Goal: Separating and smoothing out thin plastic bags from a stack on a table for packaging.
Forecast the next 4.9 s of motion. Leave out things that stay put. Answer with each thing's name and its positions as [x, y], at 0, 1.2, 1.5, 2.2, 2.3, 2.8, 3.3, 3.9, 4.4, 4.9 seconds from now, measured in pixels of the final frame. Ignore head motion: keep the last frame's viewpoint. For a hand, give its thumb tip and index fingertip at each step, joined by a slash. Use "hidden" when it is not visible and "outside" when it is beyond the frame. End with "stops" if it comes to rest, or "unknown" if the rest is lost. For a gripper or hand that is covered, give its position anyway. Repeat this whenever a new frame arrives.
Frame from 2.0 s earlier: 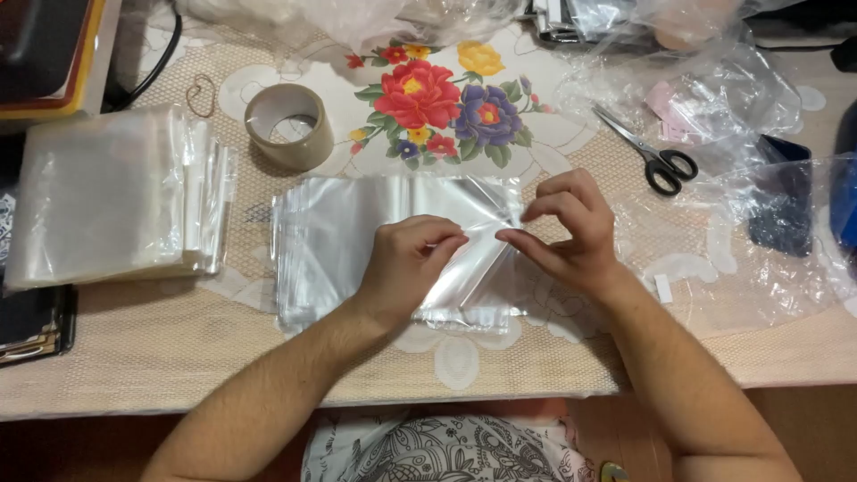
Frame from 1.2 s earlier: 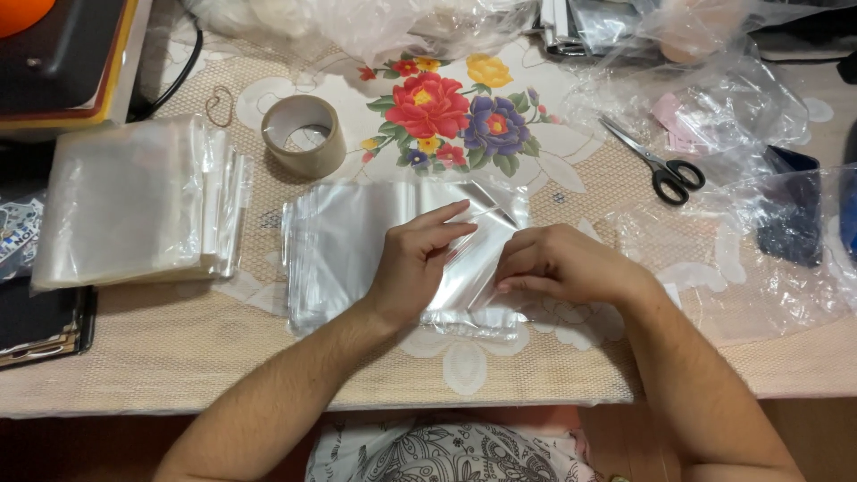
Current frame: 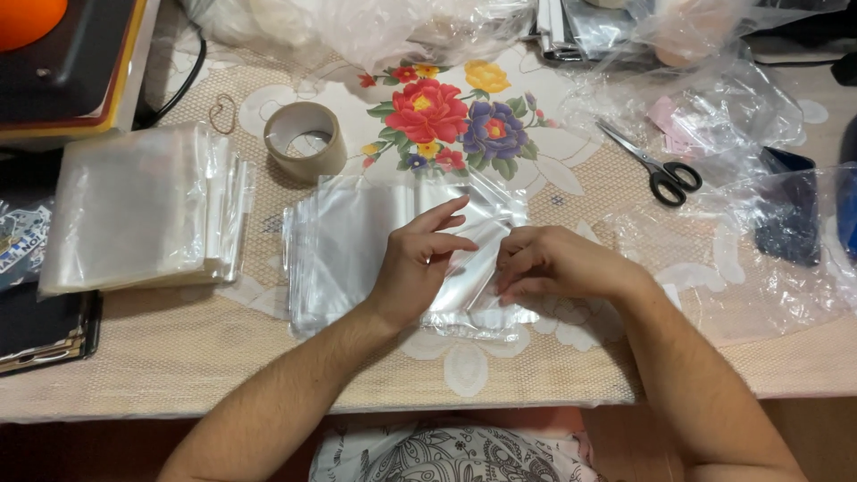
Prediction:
left hand: [453, 244]/[476, 249] [449, 247]/[463, 272] [462, 246]/[485, 241] [464, 246]/[465, 231] [458, 241]/[452, 222] [448, 247]/[484, 264] [494, 276]/[487, 250] [450, 244]/[450, 259] [490, 270]/[491, 246] [461, 243]/[457, 242]
right hand: [497, 304]/[494, 296] [503, 300]/[500, 289] [497, 279]/[493, 276] [504, 296]/[500, 279] [507, 305]/[495, 282] [496, 281]/[493, 279] [498, 245]/[488, 241] [501, 301]/[498, 293] [497, 254]/[494, 253] [505, 303]/[499, 279]

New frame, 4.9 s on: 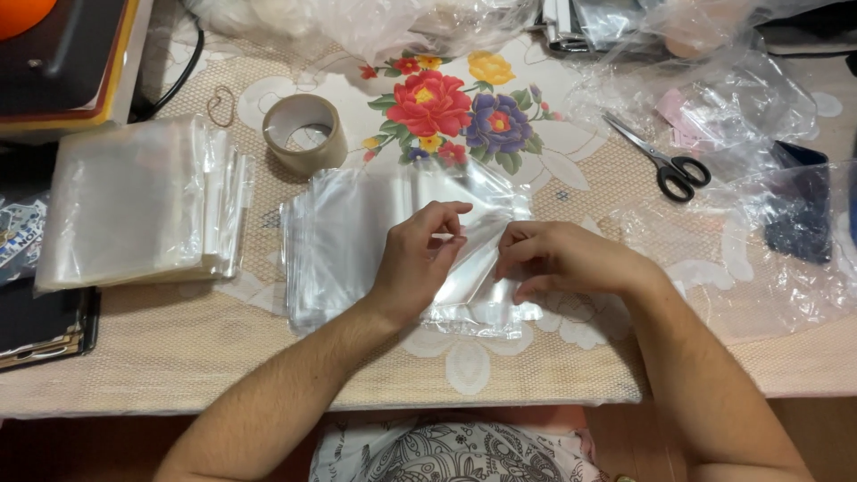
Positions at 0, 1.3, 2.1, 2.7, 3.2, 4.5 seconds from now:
left hand: [463, 239]/[459, 238] [465, 241]/[464, 240] [489, 266]/[491, 252] [453, 239]/[452, 233] [455, 238]/[480, 225] [459, 243]/[481, 232]
right hand: [508, 300]/[501, 276] [502, 296]/[495, 282] [498, 250]/[501, 246] [509, 281]/[506, 253] [500, 273]/[497, 269] [499, 267]/[498, 263]

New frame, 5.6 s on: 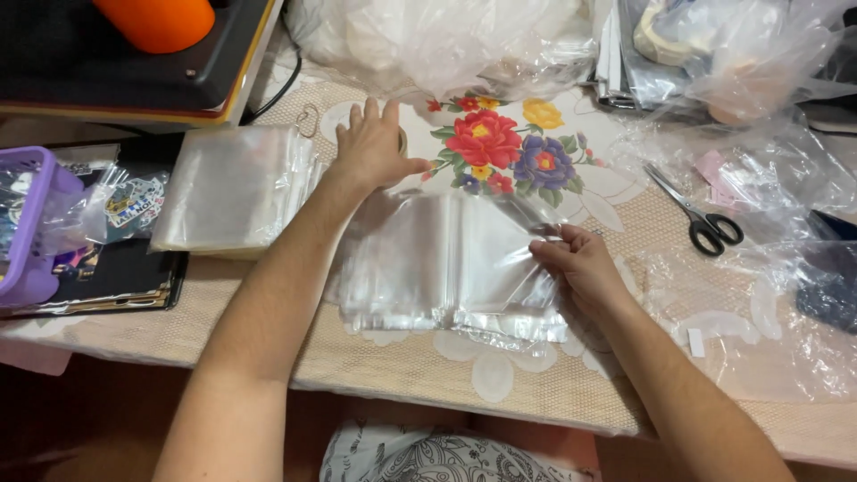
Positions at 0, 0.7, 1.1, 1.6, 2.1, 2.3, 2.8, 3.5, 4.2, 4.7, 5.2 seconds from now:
roll of clear packing tape: [382, 145] [312, 281] [312, 312] [304, 303] stops
thin bunch of clear plastic bags: [455, 252] [453, 254] [450, 255] [454, 253] [459, 190] [471, 161] [457, 153] [442, 145] stops
left hand: [430, 170]/[394, 105] [332, 320]/[337, 240] [337, 356]/[349, 274] [448, 305]/[449, 268] [425, 196]/[434, 180] [403, 171]/[412, 151] [409, 132]/[394, 107] [418, 162]/[400, 136] [516, 331]/[512, 293] [508, 297]/[512, 293] [492, 269]/[480, 274]
right hand: [524, 247]/[530, 231] [524, 237]/[526, 228] [520, 237]/[517, 243] [512, 235]/[512, 239] [530, 161]/[527, 153] [541, 135]/[538, 131] [519, 151]/[522, 153] [529, 189]/[531, 169] [522, 308]/[518, 302] [527, 274]/[524, 271] [524, 324]/[520, 303]

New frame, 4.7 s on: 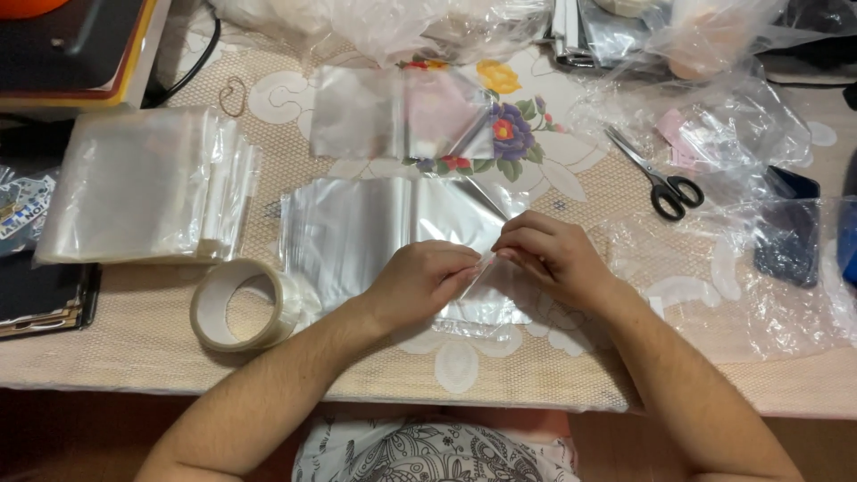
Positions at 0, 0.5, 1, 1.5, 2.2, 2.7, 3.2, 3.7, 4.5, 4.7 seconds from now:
left hand: [478, 275]/[482, 271] [459, 246]/[446, 253] [482, 284]/[481, 264] [468, 266]/[469, 255] [455, 247]/[443, 226] [448, 241]/[446, 199] [469, 252]/[475, 243] [458, 248]/[461, 241] [479, 268]/[480, 249] [477, 275]/[476, 262]
right hand: [497, 250]/[494, 246] [496, 303]/[491, 281] [498, 255]/[496, 256] [494, 274]/[501, 237] [494, 261]/[488, 257] [481, 244]/[481, 238] [484, 235]/[479, 233] [488, 236]/[510, 218] [486, 269]/[489, 266] [487, 252]/[488, 248]

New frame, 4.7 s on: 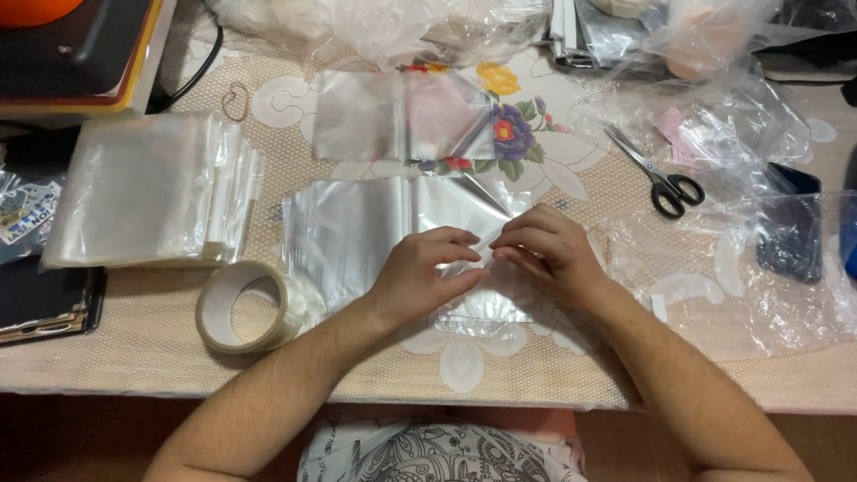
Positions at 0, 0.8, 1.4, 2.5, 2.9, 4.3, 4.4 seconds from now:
left hand: [482, 273]/[480, 260] [473, 255]/[469, 247] [475, 250]/[461, 236] [465, 245]/[461, 241] [452, 238]/[453, 229] [473, 259]/[474, 250] [476, 262]/[476, 255]
right hand: [491, 250]/[492, 246] [494, 259]/[497, 248] [492, 237]/[490, 235] [506, 242]/[516, 224] [501, 288]/[505, 283] [500, 258]/[504, 221] [498, 262]/[502, 224]

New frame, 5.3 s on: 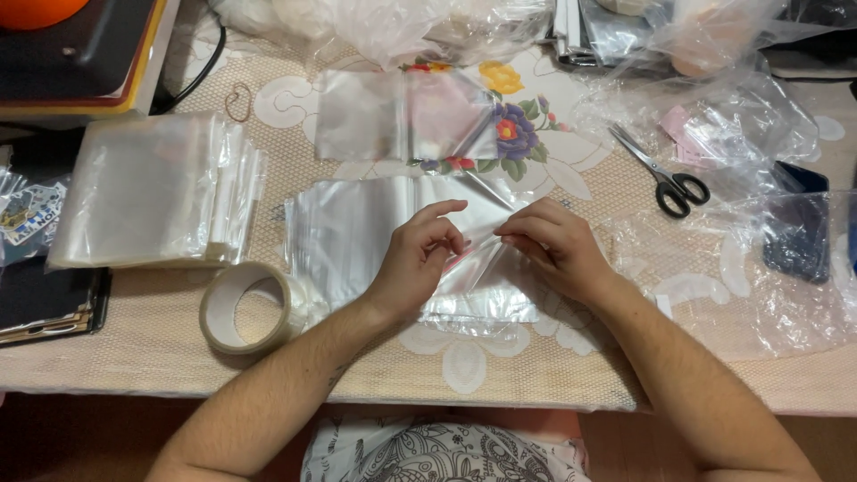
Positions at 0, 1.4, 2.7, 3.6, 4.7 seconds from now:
left hand: [444, 245]/[460, 253] [481, 274]/[484, 259] [463, 255]/[466, 244] [475, 257]/[480, 249] [479, 256]/[518, 239]
right hand: [505, 235]/[498, 233] [501, 246]/[500, 243] [500, 281]/[497, 260] [511, 230]/[512, 223] [491, 200]/[485, 204]

